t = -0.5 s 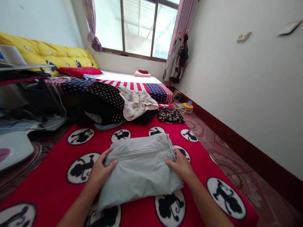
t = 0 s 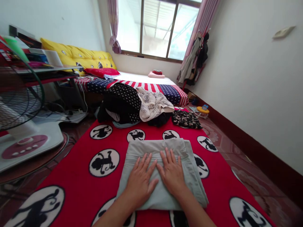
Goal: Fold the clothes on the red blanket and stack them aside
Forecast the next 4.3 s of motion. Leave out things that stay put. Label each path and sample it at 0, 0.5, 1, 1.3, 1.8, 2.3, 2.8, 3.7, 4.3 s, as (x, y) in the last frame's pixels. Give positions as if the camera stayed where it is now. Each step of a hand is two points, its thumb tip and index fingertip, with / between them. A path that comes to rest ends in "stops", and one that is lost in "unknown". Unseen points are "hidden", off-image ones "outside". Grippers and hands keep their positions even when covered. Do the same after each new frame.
pale green trousers: (159, 172) (157, 168) (154, 170) (156, 171) (158, 173) (161, 173) (163, 172) (159, 174) (153, 175)
left hand: (157, 178)/(159, 160) (145, 167)/(150, 162) (138, 138)/(139, 139) (137, 141)/(134, 141) (151, 158)/(154, 148) (151, 156)/(153, 149) (147, 152)/(150, 143) (150, 155)/(150, 146) (131, 149)/(126, 144)
right hand: (158, 163)/(159, 151) (153, 145)/(150, 144) (154, 145)/(152, 145) (155, 145)/(152, 146) (158, 146)/(154, 141) (180, 139)/(181, 132) (179, 141)/(178, 139) (166, 149)/(164, 141) (154, 162)/(152, 157)

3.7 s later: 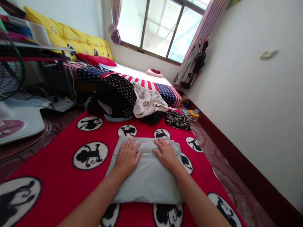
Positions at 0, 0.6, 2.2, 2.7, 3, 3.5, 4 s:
pale green trousers: (147, 170) (141, 171) hidden hidden (180, 119) stops
left hand: (140, 151)/(141, 142) (122, 143)/(117, 139) (142, 164)/(146, 158) unknown
right hand: (156, 146)/(156, 138) (144, 158)/(142, 153) unknown

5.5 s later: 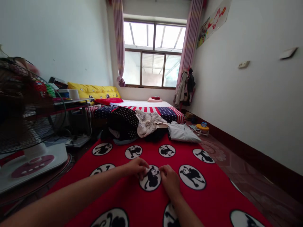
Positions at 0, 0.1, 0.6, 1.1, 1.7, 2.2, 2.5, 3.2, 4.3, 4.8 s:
white floral shirt: (150, 123) (150, 123) (150, 123) (150, 121) (150, 162) (150, 178) (149, 179) (149, 180) (138, 181) (134, 188)
left hand: (147, 169)/(149, 168) (147, 160)/(150, 157) (148, 137)/(149, 124) (147, 131)/(148, 126) (146, 206)/(157, 206) (142, 175)/(142, 161) (140, 174)/(142, 162) (135, 165)/(138, 166) (121, 164)/(122, 162) (105, 157)/(107, 158)
right hand: (163, 171)/(158, 171) (163, 172)/(158, 171) (162, 174)/(157, 173) (163, 173)/(157, 171) (167, 164)/(170, 157) (163, 167)/(165, 160) (162, 167)/(163, 161) (155, 166)/(156, 157) (125, 197)/(121, 189) (148, 168)/(148, 163)

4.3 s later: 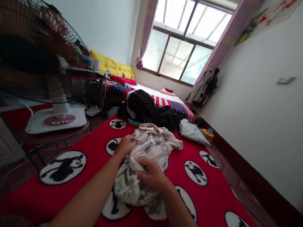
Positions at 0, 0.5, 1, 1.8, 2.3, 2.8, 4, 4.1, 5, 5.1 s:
white floral shirt: (148, 161) (142, 165) (169, 171) (174, 173) (178, 182) (182, 191) (171, 159) (167, 155) stops
left hand: (135, 142)/(136, 141) (122, 132)/(124, 133) (139, 140)/(138, 138) (146, 146)/(148, 142) (148, 153)/(155, 145) (175, 164)/(179, 161) (152, 101)/(151, 95) (152, 108)/(152, 101) (135, 165)/(140, 150) (138, 169)/(144, 154)
right hand: (140, 170)/(137, 162) (158, 153)/(158, 149) (207, 156)/(211, 152) (153, 158)/(154, 157) unknown

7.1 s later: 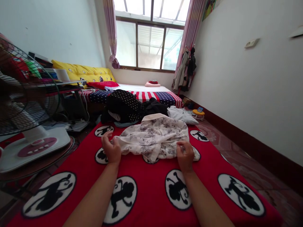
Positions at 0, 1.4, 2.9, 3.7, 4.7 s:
white floral shirt: (154, 137) (153, 138) (153, 149) (153, 155) (152, 158)
left hand: (117, 138)/(115, 134) (150, 146)/(152, 149) (120, 153)/(122, 141) (110, 155)/(109, 153) (148, 153)/(142, 142)
right hand: (180, 145)/(179, 143) (162, 150)/(164, 147) (184, 152)/(186, 144) (209, 169)/(207, 169) (163, 161)/(157, 160)

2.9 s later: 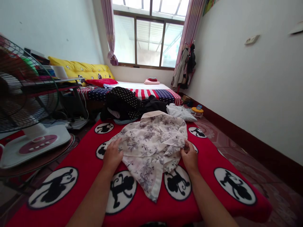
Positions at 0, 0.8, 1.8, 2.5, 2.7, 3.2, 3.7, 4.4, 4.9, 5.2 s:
white floral shirt: (151, 145) (152, 150) (151, 153) (143, 170) (143, 170) (167, 169) (148, 143) (148, 142) (140, 155) (143, 157)
left hand: (120, 149)/(121, 138) (110, 151)/(109, 149) (147, 149)/(141, 138) (144, 165)/(148, 161) (140, 153)/(141, 148) (146, 198)/(151, 169) (113, 117)/(114, 106) (121, 152)/(119, 152) (110, 175)/(107, 178) (138, 150)/(140, 149)
right hand: (182, 147)/(184, 141) (205, 163)/(204, 163) (161, 156)/(156, 155) (157, 142)/(162, 131) (160, 147)/(158, 141) (191, 140)/(195, 139) (190, 130)/(193, 128) (180, 149)/(186, 139) (184, 150)/(184, 151) (194, 150)/(192, 150)

